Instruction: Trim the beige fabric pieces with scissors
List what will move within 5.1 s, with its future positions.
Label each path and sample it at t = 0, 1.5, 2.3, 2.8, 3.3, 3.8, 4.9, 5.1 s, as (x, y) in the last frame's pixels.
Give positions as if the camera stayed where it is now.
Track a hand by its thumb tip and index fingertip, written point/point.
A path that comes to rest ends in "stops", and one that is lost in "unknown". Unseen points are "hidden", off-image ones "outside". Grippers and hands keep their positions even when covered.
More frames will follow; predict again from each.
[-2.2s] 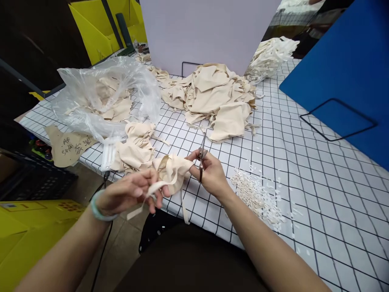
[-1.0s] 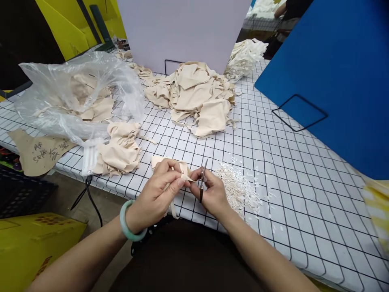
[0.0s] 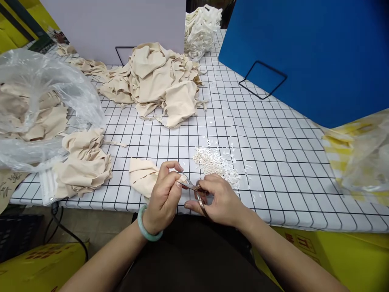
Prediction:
metal scissors: (196, 190) (164, 191) (145, 123) (106, 147) (183, 184) (163, 143) (165, 176) (149, 176)
beige fabric piece with straps: (148, 176) (155, 182) (133, 81) hidden hidden hidden hidden hidden
beige fabric piece with straps: hidden hidden hidden (72, 168) (98, 168) (128, 174) (119, 175) (119, 178)
left hand: (179, 179)/(186, 192) (151, 196)/(156, 178) (146, 126)/(147, 123) (75, 157)/(78, 154) (124, 153)/(134, 153) (128, 172)/(143, 181) (140, 183)/(148, 195) (134, 184)/(142, 197)
right hand: (183, 203)/(205, 202) (172, 198)/(168, 186) (148, 136)/(148, 130) (107, 151)/(111, 146) (166, 195)/(181, 185) (145, 163)/(156, 153) (156, 186)/(151, 182) (150, 186)/(151, 184)

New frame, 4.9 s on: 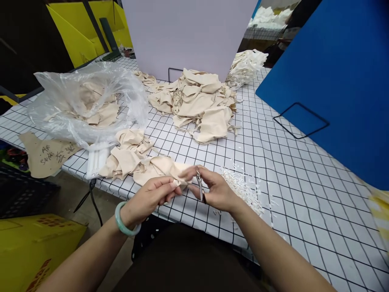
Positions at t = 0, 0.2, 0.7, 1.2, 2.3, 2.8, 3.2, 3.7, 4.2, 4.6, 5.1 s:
metal scissors: (199, 183) (183, 178) (200, 181) (197, 197) (168, 160) (186, 206) (220, 179) (212, 199) (218, 207) stops
beige fabric piece with straps: (161, 170) (160, 173) (161, 172) (157, 175) (151, 179) (168, 191) (173, 185) (167, 180) (177, 182) (179, 182) (180, 182)
left hand: (177, 183)/(180, 196) (173, 182)/(175, 195) (173, 179)/(179, 191) (180, 177)/(184, 193) (126, 168)/(128, 187) (168, 168)/(176, 180) (188, 178)/(195, 194) (195, 177)/(200, 191) (211, 192)/(213, 208) (214, 193)/(216, 207) (217, 196)/(222, 208)
right hand: (189, 189)/(186, 184) (182, 187)/(184, 187) (183, 186)/(186, 185) (185, 194)/(188, 195) (159, 172)/(165, 170) (172, 208)/(176, 205) (198, 191)/(195, 180) (194, 199)/(200, 200) (205, 219)/(228, 225) (206, 218)/(231, 224) (208, 215)/(232, 224)

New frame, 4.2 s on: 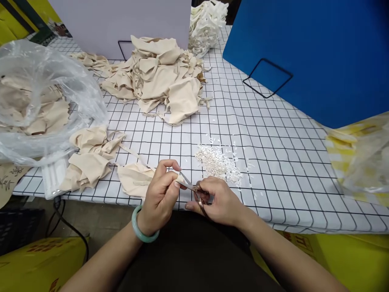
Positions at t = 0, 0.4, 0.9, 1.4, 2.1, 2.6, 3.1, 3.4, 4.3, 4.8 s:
metal scissors: (195, 189) (195, 188) (197, 187) (224, 185) (205, 173) (152, 137) (169, 166) (181, 187) (181, 190) (200, 187)
beige fabric piece with straps: (139, 179) (142, 179) (144, 178) (158, 177) (164, 189) (133, 179) (144, 185) (141, 182) (145, 181) (153, 180)
left hand: (179, 179)/(185, 195) (182, 180)/(189, 192) (188, 181)/(195, 191) (207, 175)/(212, 187) (157, 162)/(159, 166) (120, 179)/(130, 186) (136, 169)/(150, 177) (155, 179)/(168, 185) (163, 185)/(173, 192) (187, 180)/(195, 189)
right hand: (183, 206)/(207, 203) (183, 204)/(209, 202) (185, 201)/(211, 201) (211, 190)/(227, 200) (184, 181)/(194, 171) (135, 157)/(144, 149) (153, 180)/(164, 174) (169, 204)/(188, 200) (168, 203)/(191, 205) (188, 195)/(208, 202)

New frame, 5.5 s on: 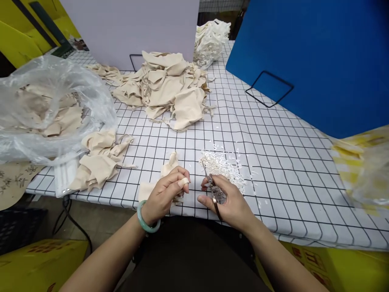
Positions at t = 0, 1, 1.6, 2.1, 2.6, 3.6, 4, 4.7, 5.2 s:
metal scissors: (211, 185) (193, 192) (198, 189) (193, 193) (194, 192) (180, 169) (167, 152) (151, 129) (196, 150)
beige fabric piece with straps: (161, 178) (165, 179) (165, 177) (166, 177) (167, 176) (155, 182) (147, 165) (156, 86) hidden
beige fabric piece with straps: (100, 142) (100, 142) (100, 142) (100, 142) (100, 142) (100, 142) (100, 142) (98, 146) (140, 161)
left hand: (185, 179)/(187, 194) (179, 187)/(170, 203) (179, 186)/(171, 199) (180, 185)/(171, 199) (181, 187)/(173, 200) (148, 196)/(142, 172) (139, 146)/(142, 147) (126, 139)/(129, 142) (173, 171)/(177, 169)
right hand: (196, 194)/(203, 189) (183, 200)/(204, 204) (187, 196)/(207, 200) (183, 205)/(206, 205) (184, 200)/(207, 204) (173, 180)/(175, 167) (153, 152)/(155, 149) (144, 139)/(147, 134) (182, 156)/(189, 155)

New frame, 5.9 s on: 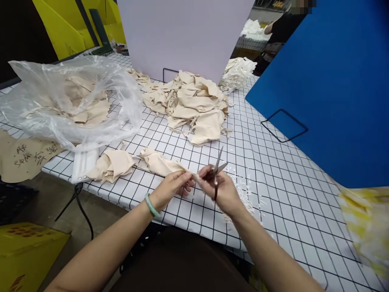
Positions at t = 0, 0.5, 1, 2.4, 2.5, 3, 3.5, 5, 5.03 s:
metal scissors: (216, 172) (215, 170) (185, 165) (179, 179) (185, 174) (193, 196) (195, 201) (214, 209) (211, 206)
beige fabric piece with straps: (164, 165) (160, 165) (156, 172) (166, 172) (167, 171) (176, 183) (172, 178) (178, 198) (176, 196)
left hand: (191, 174)/(192, 183) (179, 175)/(183, 182) (142, 161)/(145, 167) (159, 174)/(165, 184) (158, 173)/(166, 182) (174, 183)/(183, 195) (181, 189)/(190, 197) (166, 179)/(173, 180) (158, 173)/(166, 171)
right hand: (194, 182)/(198, 179) (196, 175)/(197, 168) (166, 173)/(172, 168) (167, 182)/(170, 179) (164, 184)/(169, 184) (181, 208)/(194, 207) (182, 216)/(203, 218) (200, 212)/(206, 205) (197, 212)/(202, 205)

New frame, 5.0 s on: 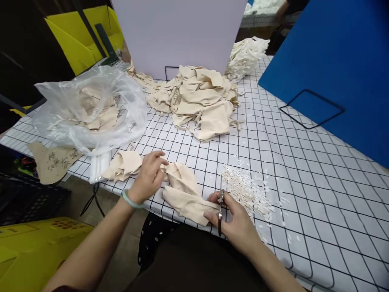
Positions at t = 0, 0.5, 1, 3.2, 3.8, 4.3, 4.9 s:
metal scissors: (221, 204) (195, 185) (199, 190) (174, 85) (219, 146) (205, 139) (204, 188)
beige fabric piece with straps: (184, 193) (178, 189) (176, 188) (179, 164) (182, 187) (194, 185) (187, 198)
large heap of beige fabric pieces: (198, 98) (198, 98) (198, 98) (147, 81) (159, 87) stops
left hand: (164, 171)/(172, 169) (158, 176)/(157, 178) (166, 197)/(165, 195) (181, 153)/(178, 165) (179, 168)/(180, 180) (178, 185)/(181, 197) (186, 176)/(191, 192)
right hand: (205, 209)/(211, 202) (183, 194)/(190, 186) (190, 194)/(193, 193) (165, 87)/(173, 95) (197, 160)/(200, 157) (183, 164)/(184, 156) (191, 202)/(207, 202)

